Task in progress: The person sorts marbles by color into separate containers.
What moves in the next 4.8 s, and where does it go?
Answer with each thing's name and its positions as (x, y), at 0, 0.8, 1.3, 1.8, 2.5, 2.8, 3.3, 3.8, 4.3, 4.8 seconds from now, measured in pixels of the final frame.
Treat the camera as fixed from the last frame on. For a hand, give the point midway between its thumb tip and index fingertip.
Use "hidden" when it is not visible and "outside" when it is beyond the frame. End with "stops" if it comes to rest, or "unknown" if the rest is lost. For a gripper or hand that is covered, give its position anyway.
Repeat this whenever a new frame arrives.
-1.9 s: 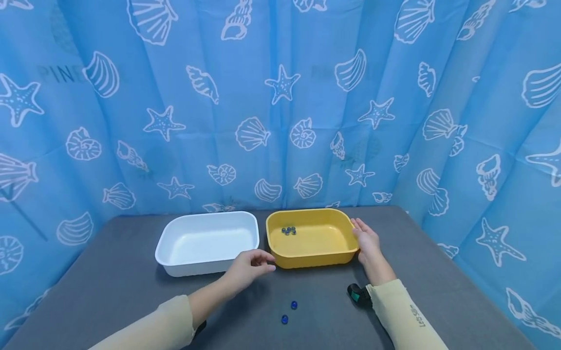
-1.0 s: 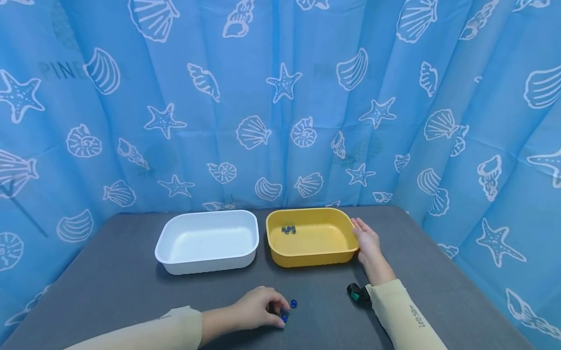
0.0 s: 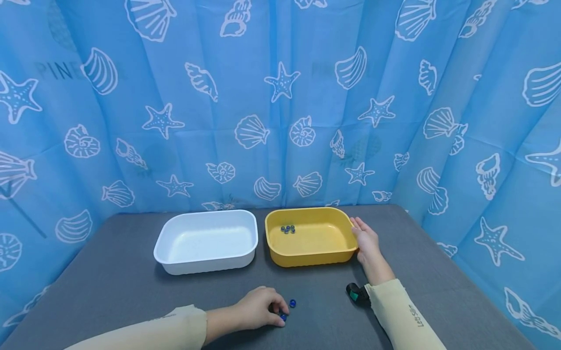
blue marble: (284, 317) (285, 289) (285, 267) (287, 247) (296, 230) (300, 228) (297, 232) (294, 235) (291, 238) hidden
left hand: (292, 320) (294, 292) (294, 269) (296, 249) (306, 232) (308, 232) (306, 241) (303, 235) (302, 222) (292, 242)

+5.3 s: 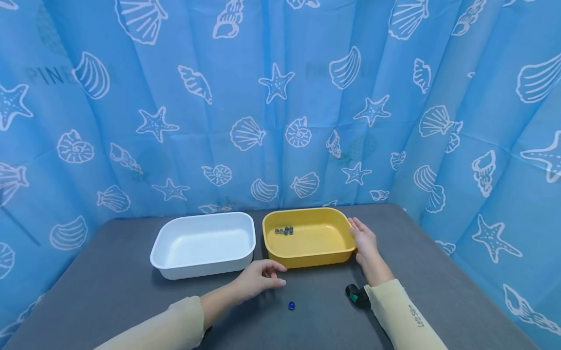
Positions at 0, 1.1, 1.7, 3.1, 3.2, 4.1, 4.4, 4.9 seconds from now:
blue marble: (291, 305) (291, 306) (291, 305) (292, 273) (292, 265) (293, 230) (292, 224) (294, 229)
left hand: (291, 276) (298, 306) (299, 307) (299, 276) (299, 270) (300, 233) (300, 225) (301, 232)

